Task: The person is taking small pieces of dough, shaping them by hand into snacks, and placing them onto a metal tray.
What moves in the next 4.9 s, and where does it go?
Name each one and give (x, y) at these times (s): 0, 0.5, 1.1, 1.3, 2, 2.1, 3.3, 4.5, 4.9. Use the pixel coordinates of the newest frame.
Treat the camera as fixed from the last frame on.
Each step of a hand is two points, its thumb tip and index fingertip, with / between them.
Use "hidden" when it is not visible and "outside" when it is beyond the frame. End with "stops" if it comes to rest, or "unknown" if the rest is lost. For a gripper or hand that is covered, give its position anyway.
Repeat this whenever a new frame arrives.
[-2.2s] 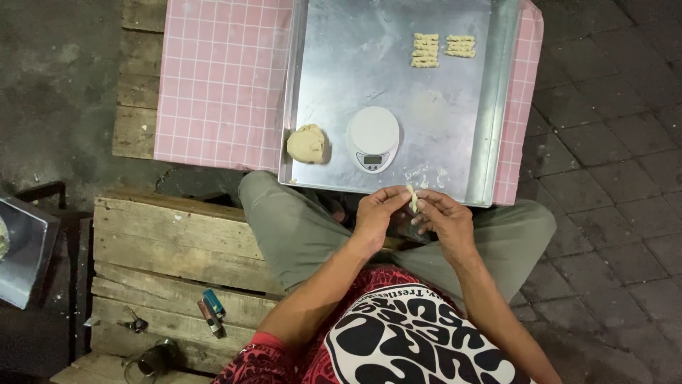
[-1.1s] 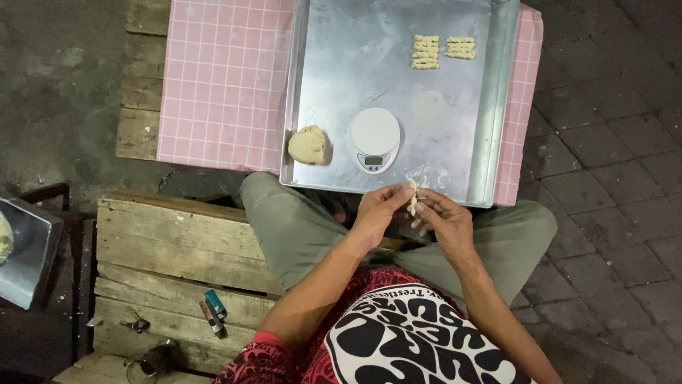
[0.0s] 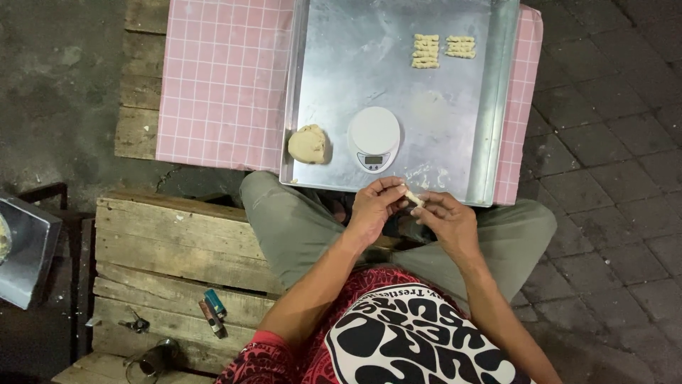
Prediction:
small dough piece: (412, 197) (418, 193) (439, 120) (463, 89) (470, 60) (471, 59) (466, 60) stops
left hand: (404, 189)/(402, 181) (413, 187)/(410, 180) (438, 125)/(442, 122) (462, 94)/(465, 90) (458, 69)/(457, 59) (459, 68)/(457, 61) (458, 70)/(457, 60) (316, 143)/(303, 133) (305, 140)/(308, 139)
right hand: (414, 209)/(419, 197) (425, 201)/(430, 190) (477, 156)/(519, 147) (478, 155)/(517, 148) (481, 152)/(517, 148) (481, 152)/(517, 148) (483, 152)/(517, 149) (481, 151)/(511, 152) (480, 152)/(512, 152)

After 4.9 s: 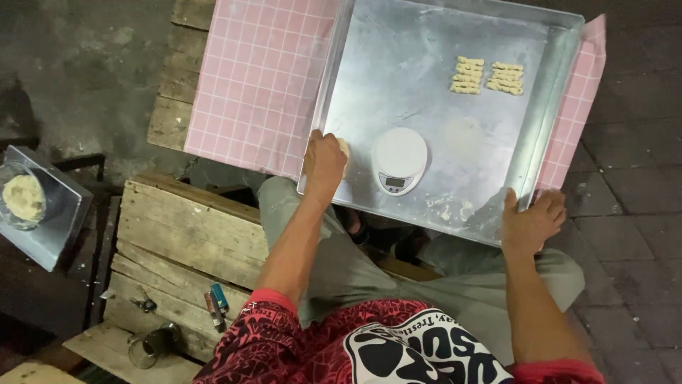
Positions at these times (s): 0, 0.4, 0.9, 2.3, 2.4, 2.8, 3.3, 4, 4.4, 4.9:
small dough piece: hidden (322, 150) (397, 146) (429, 222) (426, 225) (427, 231) (425, 238) (435, 245) (403, 252) (442, 219)
left hand: (329, 151)/(331, 150) (325, 145)/(318, 142) (392, 153)/(396, 144) (421, 218)/(422, 219) (418, 220)/(420, 222) (428, 229)/(429, 234) (428, 236)/(423, 242) (430, 234)/(442, 243) (441, 212)/(446, 215) (438, 208)/(442, 205)
right hand: (510, 189)/(546, 193) (506, 190)/(550, 194) (508, 193)/(548, 195) (428, 230)/(435, 220) (426, 232)/(433, 222) (423, 236)/(430, 227) (414, 243)/(425, 226) (436, 261)/(452, 203) (407, 257)/(439, 187) (431, 229)/(459, 177)

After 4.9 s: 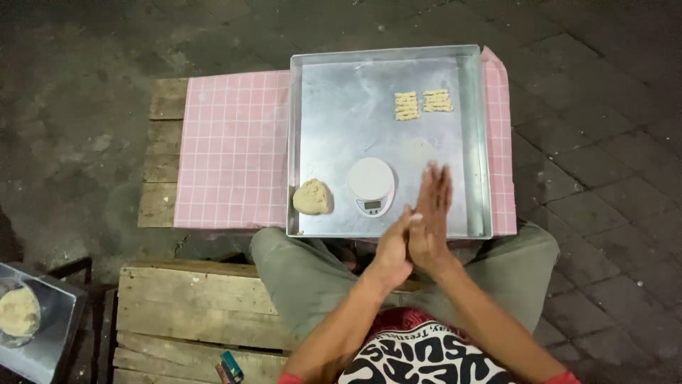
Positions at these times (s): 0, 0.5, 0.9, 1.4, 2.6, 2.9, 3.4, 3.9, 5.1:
small dough piece: (416, 218) (410, 214) (419, 203) hidden hidden hidden hidden hidden (437, 158)
left hand: (411, 211)/(415, 209) (405, 211)/(425, 198) (423, 200)/(418, 194) (451, 189)/(438, 162) (466, 146)/(441, 116) (470, 190)/(447, 158) (470, 185)/(453, 155) (472, 180)/(454, 150) (452, 108)/(430, 82)
right hand: (406, 225)/(415, 176) (480, 181)/(482, 138) (479, 168)/(510, 162) (478, 169)/(504, 162) (480, 171)/(507, 164) stops

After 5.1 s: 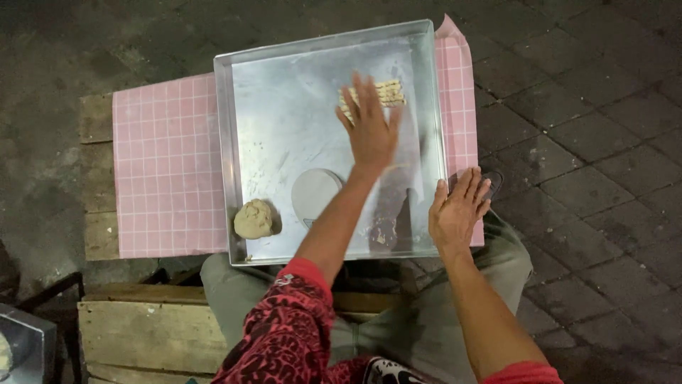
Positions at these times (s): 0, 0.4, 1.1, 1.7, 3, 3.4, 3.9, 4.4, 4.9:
small dough piece: (390, 169) (387, 166) (365, 254) (353, 273) (348, 274) (349, 271) stops
left hand: (401, 110)/(371, 81) (382, 173)/(376, 161) (365, 262)/(367, 257) (351, 271)/(355, 263) (346, 275)/(351, 269) (349, 273)/(352, 266) (350, 270)/(348, 263) (346, 269)/(343, 253) (348, 272)/(348, 255)
right hand: (441, 183)/(469, 172) (441, 183)/(465, 172) (375, 247)/(377, 252) (361, 274)/(366, 269) (356, 280)/(362, 269) stops

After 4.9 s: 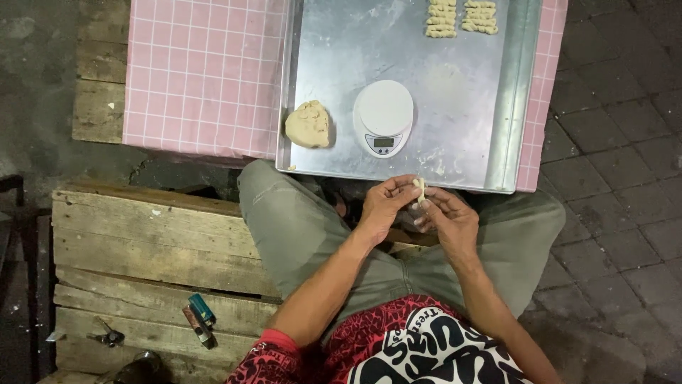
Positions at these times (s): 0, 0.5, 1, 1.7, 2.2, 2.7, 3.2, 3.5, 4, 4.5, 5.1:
small dough piece: (420, 189) (422, 189) (420, 191) (425, 193) (431, 189) (463, 116) (435, 49) (435, 49) (436, 42) stops
left hand: (420, 190)/(415, 177) (417, 187)/(417, 179) (414, 185)/(411, 180) (416, 186)/(415, 178) (412, 181)/(413, 175) (407, 175)/(413, 175) (408, 172)/(414, 174) (405, 173)/(411, 174) (404, 171)/(411, 172) (403, 172)/(411, 173) (331, 144)/(301, 114)
right hand: (425, 201)/(428, 189) (424, 201)/(430, 184) (421, 204)/(426, 185) (433, 203)/(434, 193) (439, 195)/(444, 186) (472, 120)/(473, 113) (457, 57)/(461, 44) (447, 72)/(446, 65) (434, 71)/(435, 55) (432, 77)/(440, 51) (418, 163)/(422, 152)

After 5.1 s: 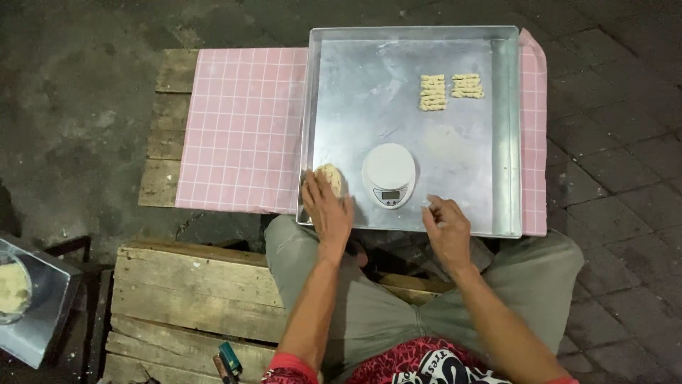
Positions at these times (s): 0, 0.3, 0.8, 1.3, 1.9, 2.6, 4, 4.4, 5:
small dough piece: hidden hidden (338, 178) (349, 184) (400, 166) (412, 191) (421, 249) (418, 248) (422, 245)
left hand: (346, 197)/(320, 173) (341, 195)/(311, 173) (341, 197)/(320, 173) (334, 191)/(319, 171) (342, 196)/(322, 175) (413, 195)/(412, 190) (417, 246)/(418, 245) (415, 246)/(416, 246) (420, 242)/(420, 240)
right hand: (425, 209)/(428, 200) (371, 198)/(374, 184) (334, 183)/(341, 173) (347, 185)/(351, 176) (403, 166)/(402, 162) (425, 239)/(426, 226) (425, 253)/(427, 241) (419, 255)/(421, 244) (425, 250)/(428, 239)

